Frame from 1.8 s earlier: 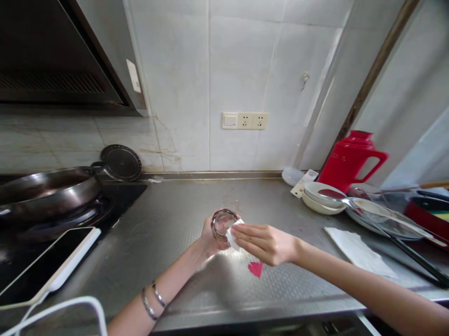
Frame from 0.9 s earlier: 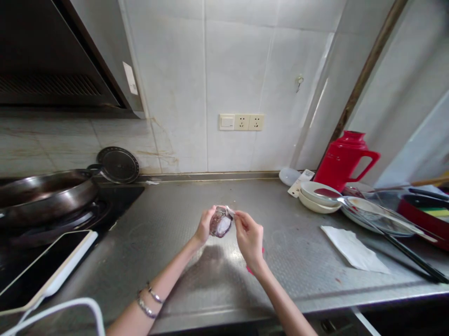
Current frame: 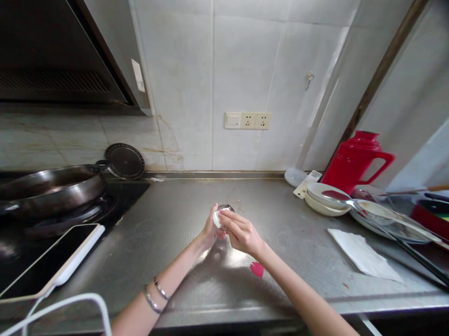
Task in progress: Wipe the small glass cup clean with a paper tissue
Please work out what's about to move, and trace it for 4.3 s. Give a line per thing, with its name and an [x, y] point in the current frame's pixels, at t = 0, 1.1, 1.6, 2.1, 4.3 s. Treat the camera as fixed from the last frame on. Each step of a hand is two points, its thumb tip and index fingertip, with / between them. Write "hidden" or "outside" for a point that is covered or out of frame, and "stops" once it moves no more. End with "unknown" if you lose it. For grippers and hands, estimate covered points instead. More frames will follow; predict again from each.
small folded white paper tissue: [217, 219] [225, 228] [233, 212] [229, 218] [223, 218]
left hand: [218, 204]/[227, 216] [226, 215]/[231, 216] [221, 208]/[235, 217] [223, 205]/[228, 222] [219, 208]/[225, 219]
right hand: [230, 226]/[217, 221] [237, 241]/[227, 239] [242, 222]/[235, 212] [237, 218]/[228, 209] [228, 229]/[219, 221]

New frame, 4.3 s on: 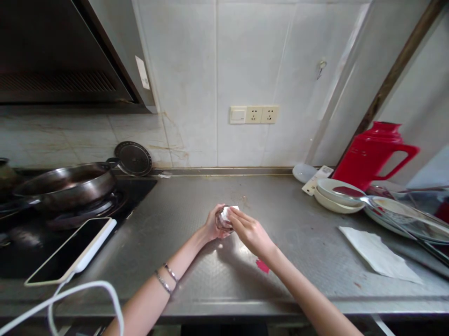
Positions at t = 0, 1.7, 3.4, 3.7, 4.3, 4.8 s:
small folded white paper tissue: [228, 214] [224, 210] [225, 215] [227, 211] [227, 227] [229, 219]
right hand: [234, 225]/[225, 217] [231, 221]/[219, 209] [238, 224]/[224, 214] [235, 225]/[221, 217] [238, 237]/[225, 226] [236, 218]/[225, 212]

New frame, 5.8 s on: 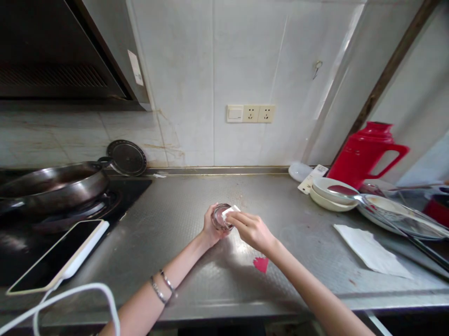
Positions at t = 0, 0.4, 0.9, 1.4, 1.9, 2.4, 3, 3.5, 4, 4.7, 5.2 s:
small glass cup: [222, 217] [222, 216] [227, 215] [225, 210] [231, 216] [232, 217] [231, 212] [233, 213] [232, 213] [236, 208] [235, 213]
small folded white paper tissue: [229, 212] [221, 228] [248, 190] [239, 198] [238, 207] hidden hidden hidden hidden hidden hidden
left hand: [219, 203]/[227, 213] [216, 201]/[230, 210] [221, 201]/[231, 202] [233, 220]/[220, 193] [238, 230]/[227, 196] [237, 231]/[227, 196] [239, 224]/[221, 193] [240, 226]/[225, 195] [239, 223]/[222, 196] [238, 217]/[225, 197] [242, 226]/[234, 204]
right hand: [237, 223]/[225, 222] [233, 236]/[219, 234] [252, 189]/[251, 191] [242, 201]/[245, 202] [237, 201]/[236, 205] [232, 201]/[227, 206] [236, 202]/[232, 202] [238, 197]/[229, 201] [239, 196]/[228, 203] [246, 193]/[235, 197] [243, 193]/[230, 204]

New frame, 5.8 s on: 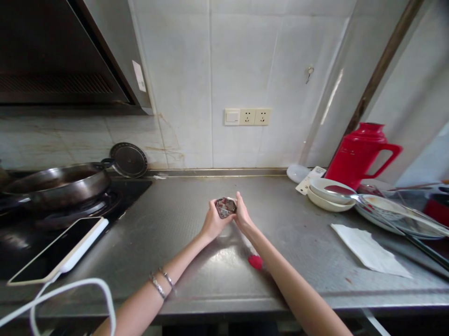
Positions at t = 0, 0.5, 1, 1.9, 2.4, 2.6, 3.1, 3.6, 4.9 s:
left hand: [234, 215]/[220, 201] [235, 221]/[229, 200] [234, 217]/[222, 200] [234, 215]/[223, 200] [236, 218]/[224, 198] [235, 218]/[228, 201] [233, 215]/[220, 200] [234, 217]/[224, 196] [234, 216]/[227, 200]

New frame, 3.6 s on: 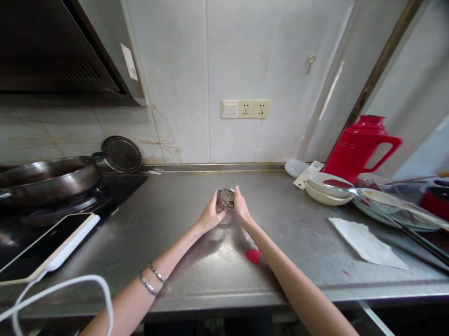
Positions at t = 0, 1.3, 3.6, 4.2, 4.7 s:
small glass cup: [225, 199] [223, 200] [224, 197] [213, 194] [224, 201]
small folded white paper tissue: [233, 191] hidden hidden [224, 197] [231, 191]
left hand: [230, 211]/[220, 190] [230, 210]/[223, 194] [230, 209]/[223, 192] [222, 201]/[212, 190] [232, 211]/[221, 195]

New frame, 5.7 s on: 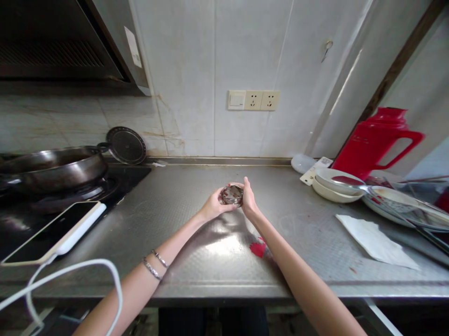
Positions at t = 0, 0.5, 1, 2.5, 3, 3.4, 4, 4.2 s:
small glass cup: [231, 195] [223, 191] [231, 193] [220, 186] [225, 191] [225, 190] [224, 188] [221, 192]
small folded white paper tissue: [238, 185] hidden hidden [245, 182] [230, 181] [232, 183] [213, 187] [216, 183]
left hand: [237, 207]/[233, 189] [231, 198]/[219, 186] [235, 204]/[228, 187] [227, 193]/[220, 181] [232, 201]/[228, 184] [232, 199]/[225, 185] [230, 200]/[227, 191] [233, 200]/[229, 191]

